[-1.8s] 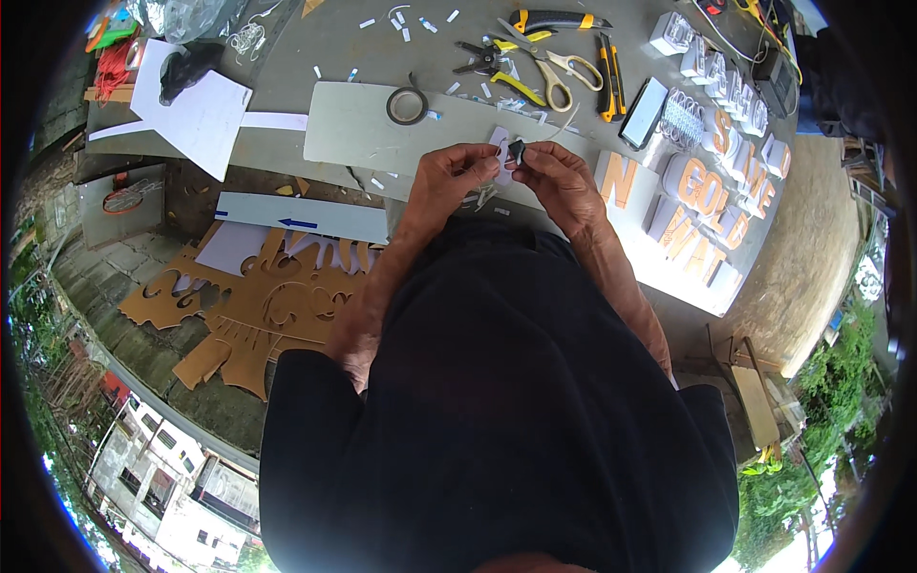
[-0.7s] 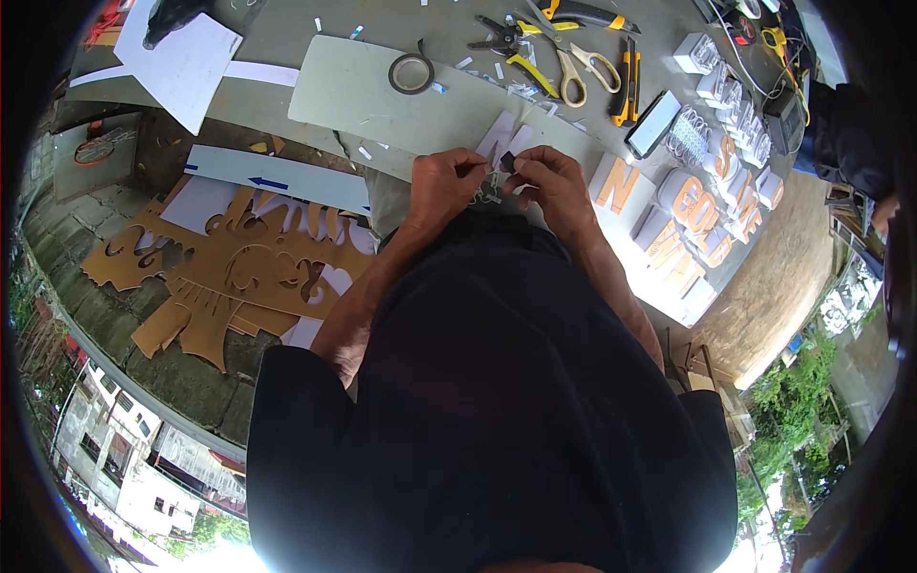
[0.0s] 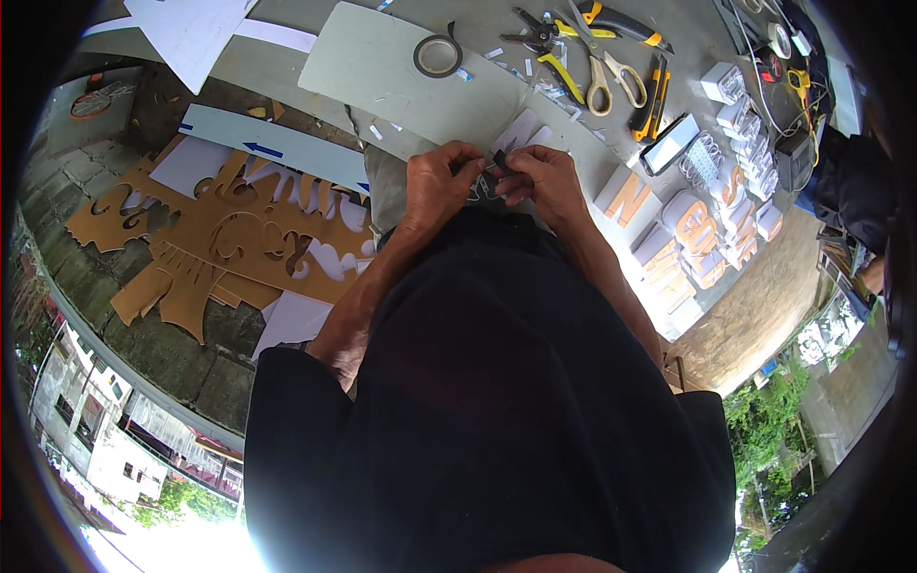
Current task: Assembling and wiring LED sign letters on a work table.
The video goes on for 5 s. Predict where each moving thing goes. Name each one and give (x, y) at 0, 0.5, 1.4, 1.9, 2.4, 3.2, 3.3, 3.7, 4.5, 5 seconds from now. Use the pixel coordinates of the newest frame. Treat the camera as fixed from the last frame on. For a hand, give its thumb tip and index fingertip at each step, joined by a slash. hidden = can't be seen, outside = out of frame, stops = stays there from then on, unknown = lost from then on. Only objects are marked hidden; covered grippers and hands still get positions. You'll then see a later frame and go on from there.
small piece of black electrical tape: (499, 159) (492, 155) (490, 152) (492, 145) (487, 146) (487, 161) (483, 162) (480, 167) (500, 160) (506, 166)
white wired LED string: (484, 185) (483, 186) (486, 186) (483, 186) (481, 184) (475, 180) (475, 179) (475, 178) (472, 170) (476, 167)
left hand: (481, 161)/(476, 155) (480, 164)/(476, 156) (484, 164)/(479, 151) (488, 158)/(485, 149) (484, 159)/(481, 151) (477, 165)/(473, 158) (472, 168)/(469, 159) (468, 168)/(468, 157) (486, 161)/(488, 147) (490, 161)/(499, 151)
right hand: (510, 157)/(504, 161) (502, 149)/(497, 154) (502, 148)/(494, 149) (504, 142)/(495, 144) (500, 143)/(492, 145) (504, 172)/(492, 179) (512, 162)/(507, 153) (494, 161)/(468, 135) (514, 161)/(506, 152) (520, 166)/(511, 157)

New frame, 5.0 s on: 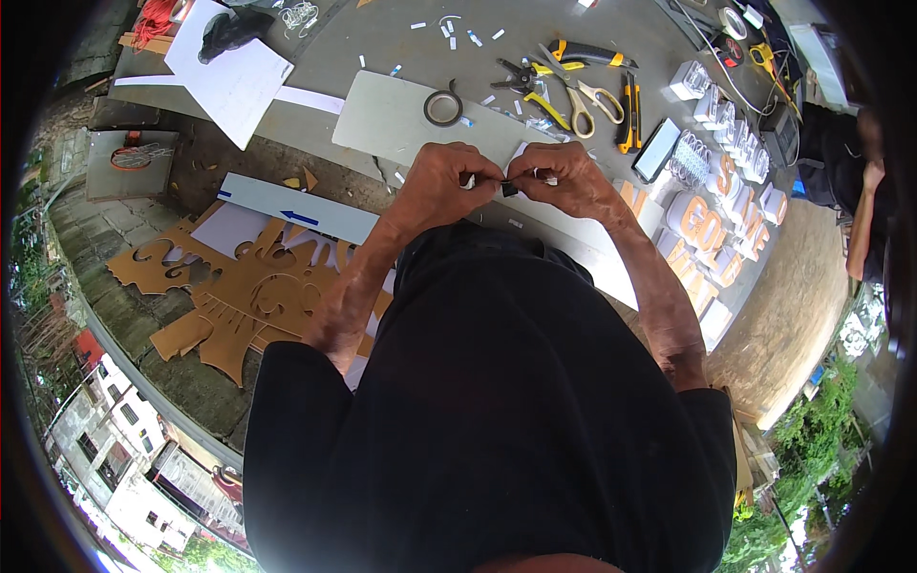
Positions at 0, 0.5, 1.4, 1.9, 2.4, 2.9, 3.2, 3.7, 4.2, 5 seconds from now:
small piece of black electrical tape: (509, 188) (506, 190) (510, 199) (515, 200) (509, 196) (515, 198) (521, 197) (525, 203) (528, 193) (521, 206)
white wired LED string: (484, 192) (492, 193) (494, 203) (495, 206) (496, 204) (503, 210) (510, 216) stops
left hand: (495, 186)/(501, 176) (491, 186)/(499, 180) (496, 195)/(501, 187) (507, 195)/(503, 189) (499, 192)/(496, 191) (503, 198)/(503, 195) (509, 207)/(508, 198) stops
right hand: (521, 186)/(511, 180) (512, 172)/(515, 192) (512, 199)/(514, 201) (517, 193)/(515, 192) (521, 198)/(511, 182) (523, 204)/(515, 191) (525, 206)/(520, 197) (531, 211)/(532, 198) stops

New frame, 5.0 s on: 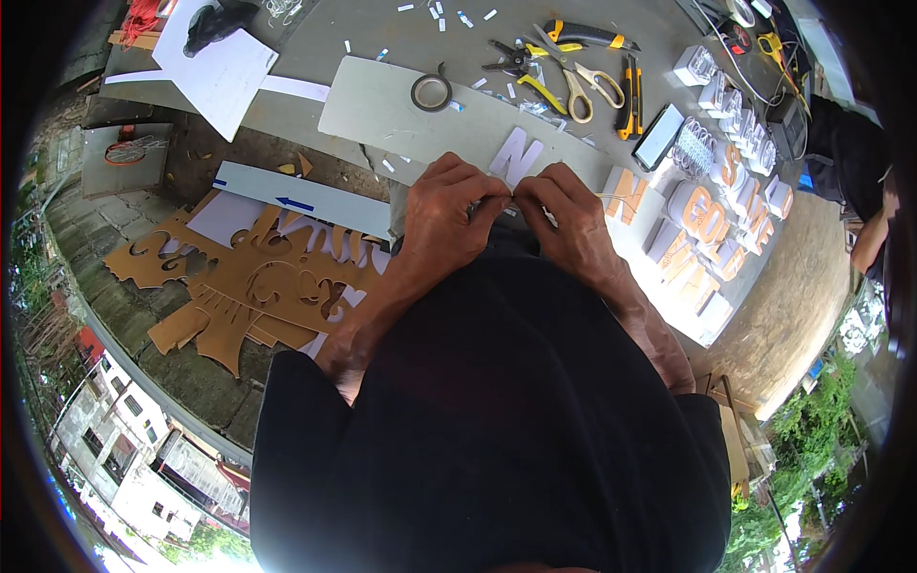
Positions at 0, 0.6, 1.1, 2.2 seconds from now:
white wired LED string: (507, 211) (510, 211) (510, 209) (485, 223)
right hand: (524, 203)/(525, 194) (528, 202)/(535, 199) (532, 206)/(525, 189) (530, 221)/(522, 203)

